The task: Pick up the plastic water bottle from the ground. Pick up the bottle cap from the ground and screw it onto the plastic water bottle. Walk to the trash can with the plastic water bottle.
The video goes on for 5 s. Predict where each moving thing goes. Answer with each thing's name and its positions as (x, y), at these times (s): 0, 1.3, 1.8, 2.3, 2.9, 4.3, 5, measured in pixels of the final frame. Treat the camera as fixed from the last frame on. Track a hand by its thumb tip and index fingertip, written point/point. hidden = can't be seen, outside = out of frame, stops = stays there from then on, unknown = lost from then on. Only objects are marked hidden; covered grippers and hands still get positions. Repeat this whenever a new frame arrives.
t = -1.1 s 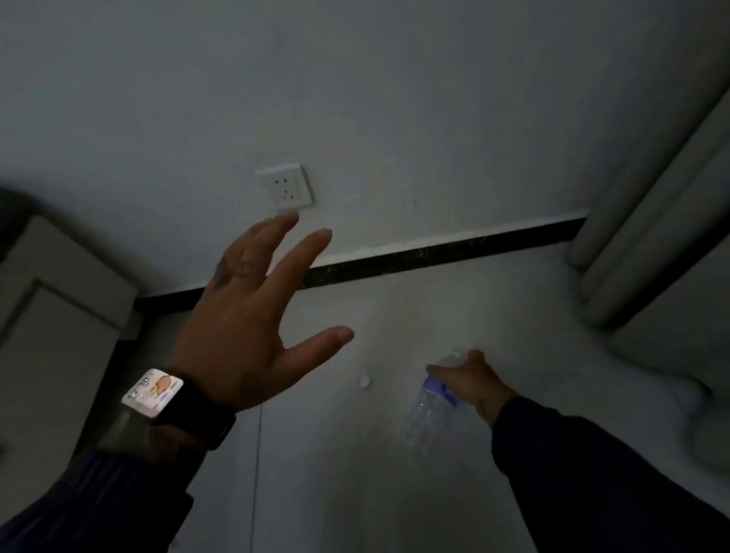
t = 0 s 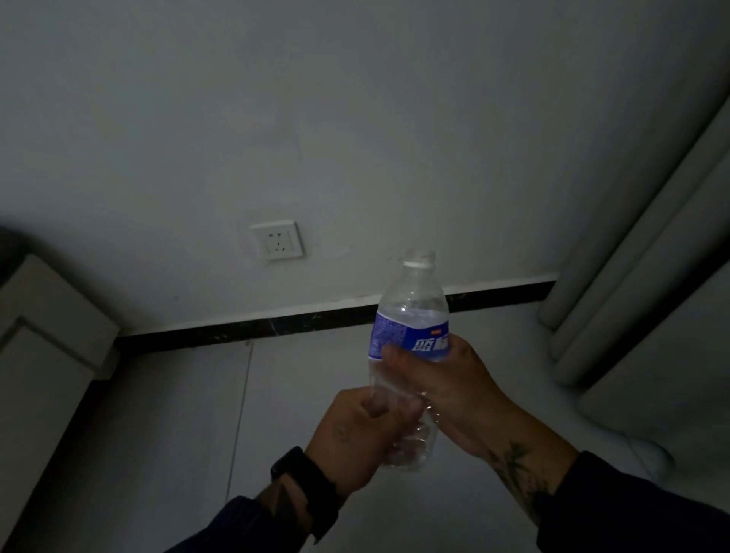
clear plastic water bottle with blue label: (407, 363) (472, 419) (467, 389) (437, 330) (412, 348) hidden hidden
white bottle cap: hidden (347, 415) (373, 372) (344, 288) (329, 338) hidden hidden
left hand: (413, 401)/(418, 415) (356, 452)/(350, 414) (379, 379)/(377, 364) (355, 305)/(359, 278) (338, 302)/(343, 345) unknown
right hand: (380, 356)/(384, 334) (453, 410)/(458, 411) (445, 381)/(450, 381) (427, 339)/(450, 351) (423, 341)/(423, 334) unknown

